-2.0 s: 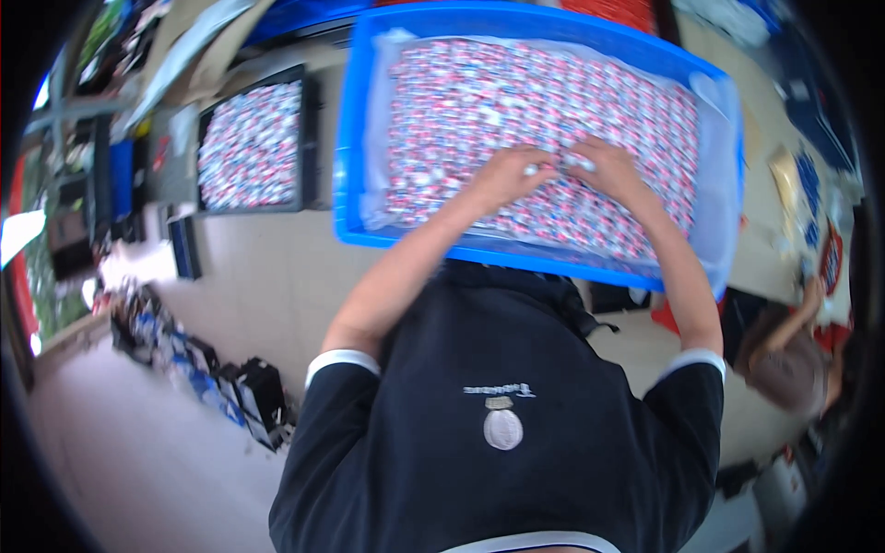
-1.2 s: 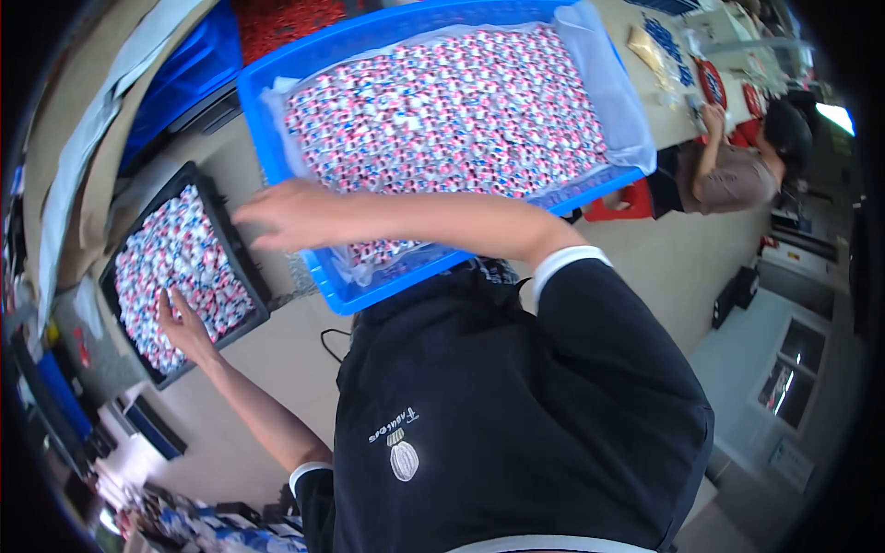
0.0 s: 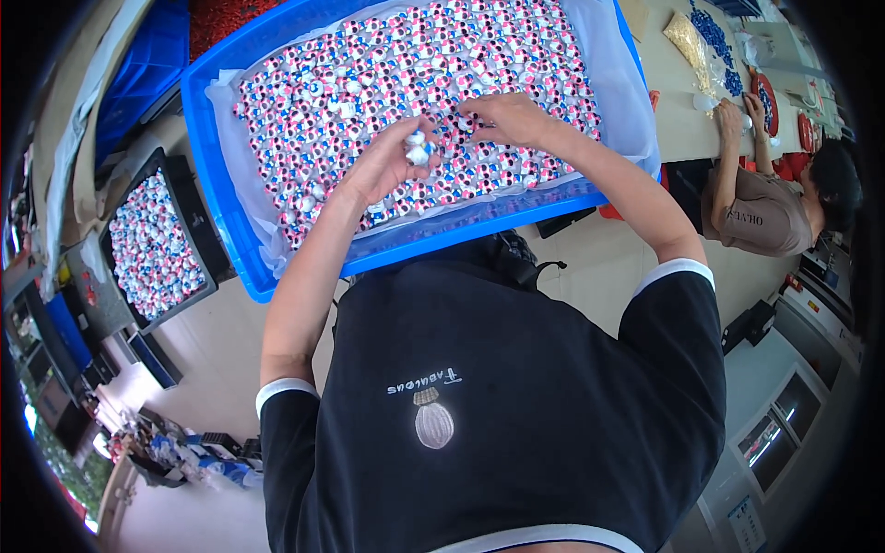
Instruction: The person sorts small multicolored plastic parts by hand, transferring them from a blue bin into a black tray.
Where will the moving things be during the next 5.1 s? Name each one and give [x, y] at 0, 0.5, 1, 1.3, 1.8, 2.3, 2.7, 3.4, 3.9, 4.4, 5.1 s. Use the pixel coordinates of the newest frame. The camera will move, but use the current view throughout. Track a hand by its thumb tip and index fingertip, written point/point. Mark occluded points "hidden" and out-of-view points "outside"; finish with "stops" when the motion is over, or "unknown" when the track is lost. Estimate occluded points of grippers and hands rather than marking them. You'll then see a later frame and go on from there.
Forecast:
handful of white, pink and blue plastic parts: [418, 148] [444, 149] [186, 242] hidden hidden hidden hidden hidden hidden hidden hidden
handful of white, pink and blue plastic parts: [469, 122] [512, 92] [234, 201] hidden hidden hidden hidden hidden hidden hidden hidden
handful of white, pink and blue plastic parts: hidden hidden hidden hidden hidden [371, 186] [360, 161] [250, 183] hidden hidden hidden
left hand: [423, 128]/[438, 123] [458, 149]/[458, 131] [167, 238]/[179, 227] [150, 264]/[152, 262] [319, 214]/[320, 182] [328, 209]/[331, 183] [320, 196]/[313, 178] [172, 273]/[164, 271] [186, 280]/[184, 269] [301, 211]/[301, 188] [268, 190]/[276, 182]
right hand: [475, 138]/[469, 115] [510, 68]/[490, 81] [204, 189]/[212, 197] [157, 235]/[172, 209] [383, 204]/[369, 175] [377, 201]/[360, 180] [337, 186]/[346, 178] [235, 205]/[255, 190] [188, 216]/[195, 190] [350, 229]/[341, 192] [330, 207]/[339, 199]

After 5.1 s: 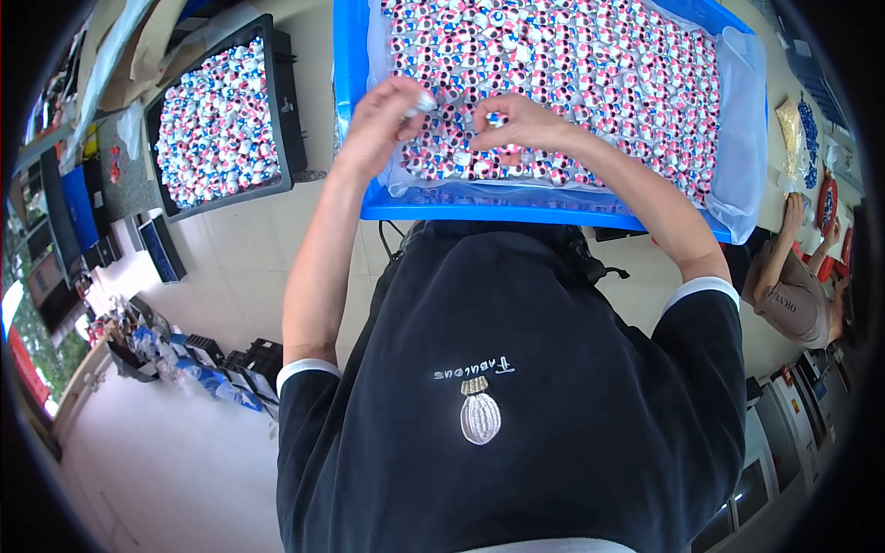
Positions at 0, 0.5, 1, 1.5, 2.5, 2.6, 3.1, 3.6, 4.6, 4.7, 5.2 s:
handful of white, pink and blue plastic parts: [422, 105] [366, 121] [316, 140] [273, 159] hidden hidden hidden hidden hidden hidden hidden
handful of white, pink and blue plastic parts: hidden [526, 132] [504, 151] hidden hidden hidden hidden hidden hidden hidden hidden
left hand: [415, 97]/[424, 92] [432, 152]/[426, 146] [433, 170]/[429, 153] [277, 150]/[279, 153] [217, 193]/[225, 183] [215, 191]/[223, 183] [455, 21]/[439, 12] [453, 26]/[435, 20] [459, 167]/[455, 144] [468, 170]/[467, 139] [465, 174]/[464, 144]
right hand: [473, 141]/[479, 136] [501, 138]/[499, 144] [492, 176]/[500, 168] [479, 171]/[478, 150] [239, 168]/[234, 149] [277, 142]/[273, 118] [494, 29]/[498, 10] [491, 134]/[486, 114] [488, 139]/[481, 120] stops

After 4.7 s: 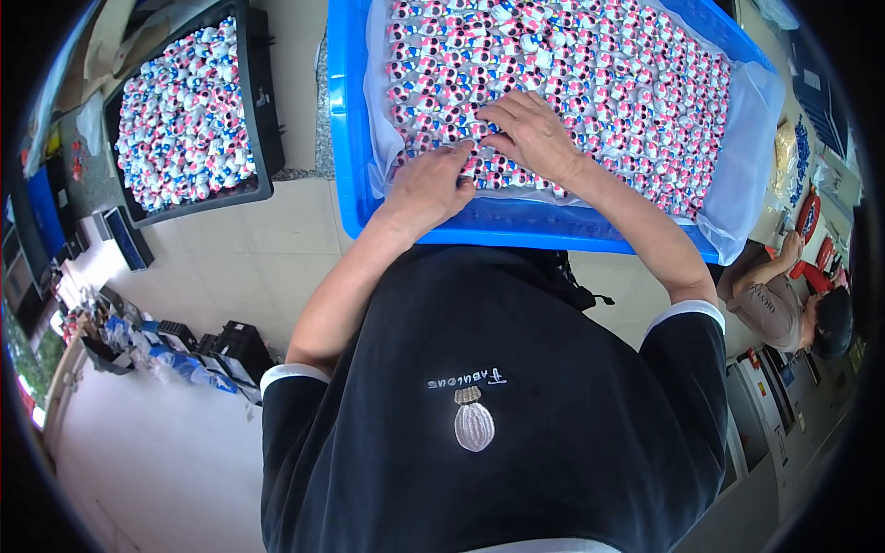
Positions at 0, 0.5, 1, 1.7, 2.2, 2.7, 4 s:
small skull-patterned plastic part: hidden hidden [463, 136] [607, 135] [615, 152] hidden hidden
left hand: [468, 177]/[468, 142] [463, 180]/[462, 145] [456, 155]/[449, 126] [506, 181]/[508, 151] [575, 189]/[585, 166] [579, 198]/[599, 168] [523, 45]/[516, 26]
right hand: [490, 143]/[485, 121] [488, 137]/[485, 122] [460, 147]/[450, 137] [600, 147]/[604, 125] [613, 167]/[616, 147] [613, 163]/[616, 144] [623, 136]/[626, 117]

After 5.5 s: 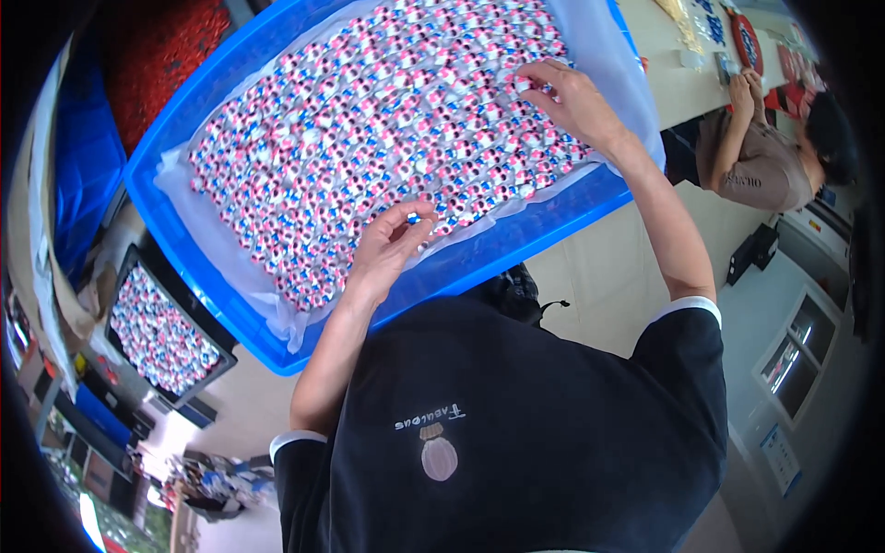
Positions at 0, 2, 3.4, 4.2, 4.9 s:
small skull-patterned plastic part: [523, 84] [560, 95] hidden hidden hidden
small skull-patterned plastic part: [413, 218] [390, 221] [404, 247] [359, 173] [400, 119]
left hand: [425, 220]/[430, 209] [407, 225]/[408, 214] [399, 234]/[397, 207] [326, 277]/[294, 267] [385, 190]/[381, 172]
right hand: [526, 93]/[522, 73] [560, 97]/[562, 87] [419, 255]/[392, 234] [365, 185]/[358, 161] [403, 131]/[402, 108]

